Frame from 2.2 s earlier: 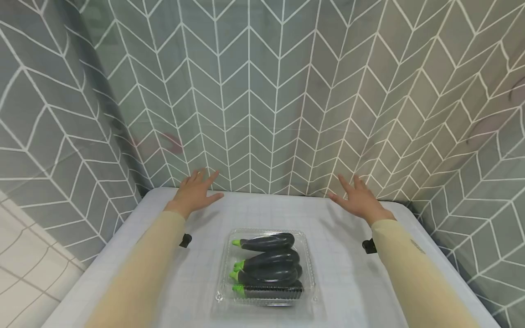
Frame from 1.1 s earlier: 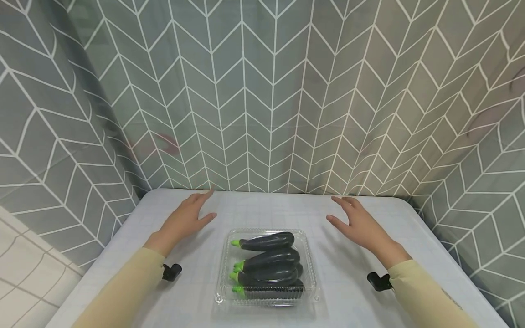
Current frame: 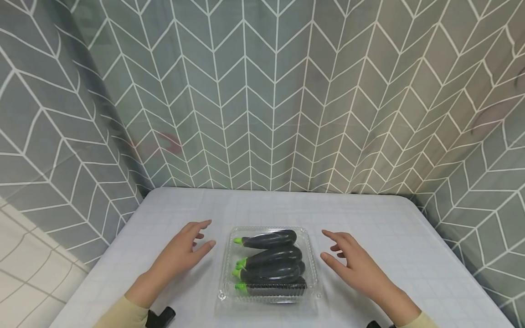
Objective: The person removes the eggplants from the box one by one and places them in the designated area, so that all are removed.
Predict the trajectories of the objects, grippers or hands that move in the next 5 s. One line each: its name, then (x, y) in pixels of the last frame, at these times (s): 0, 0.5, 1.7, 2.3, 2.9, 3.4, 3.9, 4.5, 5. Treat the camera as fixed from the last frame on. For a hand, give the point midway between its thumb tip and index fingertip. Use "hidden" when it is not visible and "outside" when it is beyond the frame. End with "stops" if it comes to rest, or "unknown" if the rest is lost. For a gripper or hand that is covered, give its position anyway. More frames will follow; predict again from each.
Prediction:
left hand: (210, 234) (214, 252) (229, 280) (228, 280) (227, 281) (227, 279) (225, 275) (229, 285) (232, 293)
right hand: (322, 245) (316, 263) (309, 281) (307, 283) (309, 282) stops

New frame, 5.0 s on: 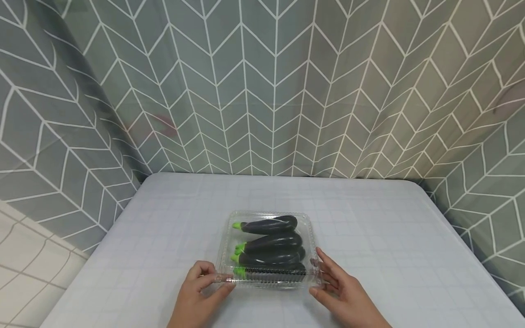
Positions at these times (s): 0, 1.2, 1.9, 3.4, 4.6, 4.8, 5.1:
clear plastic clamshell box: (267, 251) (267, 250) (265, 250) (260, 245) stops
left hand: (231, 285) (248, 292) (256, 288) (254, 283) stops
right hand: (312, 270) (310, 271) (308, 272) (306, 282) (308, 273) (313, 266) (316, 261)

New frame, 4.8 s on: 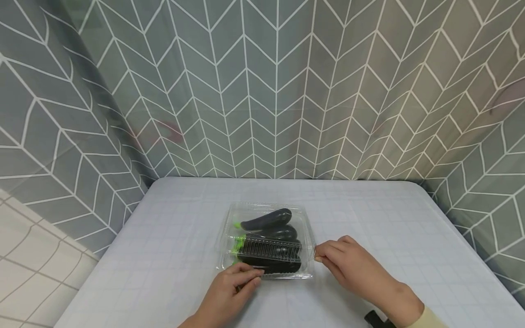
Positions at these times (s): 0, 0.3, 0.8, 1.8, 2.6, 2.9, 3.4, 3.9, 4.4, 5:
clear plastic clamshell box: (266, 241) (266, 241) (266, 239) (269, 240) (268, 230) (267, 226) (266, 237) stops
left hand: (260, 281) (260, 280) (260, 279) (216, 224) (222, 177) (224, 175) (229, 191) (231, 197) (231, 199) (223, 211)
right hand: (315, 262) (318, 257) (319, 234) (319, 229) (314, 178) (308, 180) (301, 200) (302, 205) (302, 206) (296, 205)

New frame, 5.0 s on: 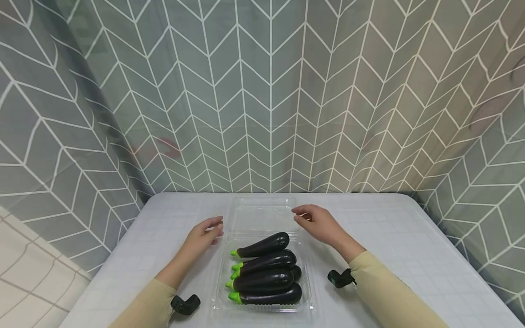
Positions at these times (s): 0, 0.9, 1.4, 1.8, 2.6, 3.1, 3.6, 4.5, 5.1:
dark purple eggplant with green stem: (263, 246) (263, 246) (263, 246) (259, 241) (263, 235) (271, 236) (277, 229) (318, 216) (344, 223)
left hand: (220, 224) (220, 250) stops
right hand: (292, 217) (279, 223) (270, 231) (267, 242) (270, 240) (278, 241) (283, 236) (322, 225) (347, 230)

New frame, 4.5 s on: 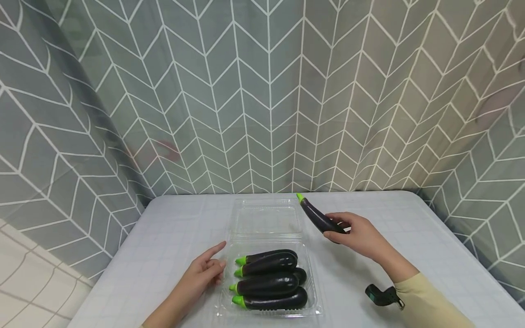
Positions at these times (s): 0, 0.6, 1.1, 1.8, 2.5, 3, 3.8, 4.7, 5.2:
dark purple eggplant with green stem: (322, 220) (349, 226) (352, 232) (351, 236) (352, 236) (356, 236) (358, 234) (356, 234) (353, 235)
right hand: (325, 226) (351, 231) (356, 237) (354, 240) (355, 238) (358, 237) (360, 237) unknown

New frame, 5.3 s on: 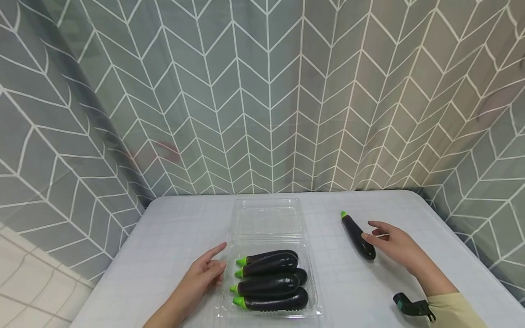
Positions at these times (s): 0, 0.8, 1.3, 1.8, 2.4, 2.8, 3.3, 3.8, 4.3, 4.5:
dark purple eggplant with green stem: (269, 265) (269, 265) (269, 265) (269, 265) (269, 265) (269, 265) (269, 254) (276, 238) (300, 230) (311, 227)
right hand: (367, 231) (309, 229) (280, 251) (269, 261) (268, 266) (269, 266) (273, 258) (282, 243) (305, 231) (316, 229)

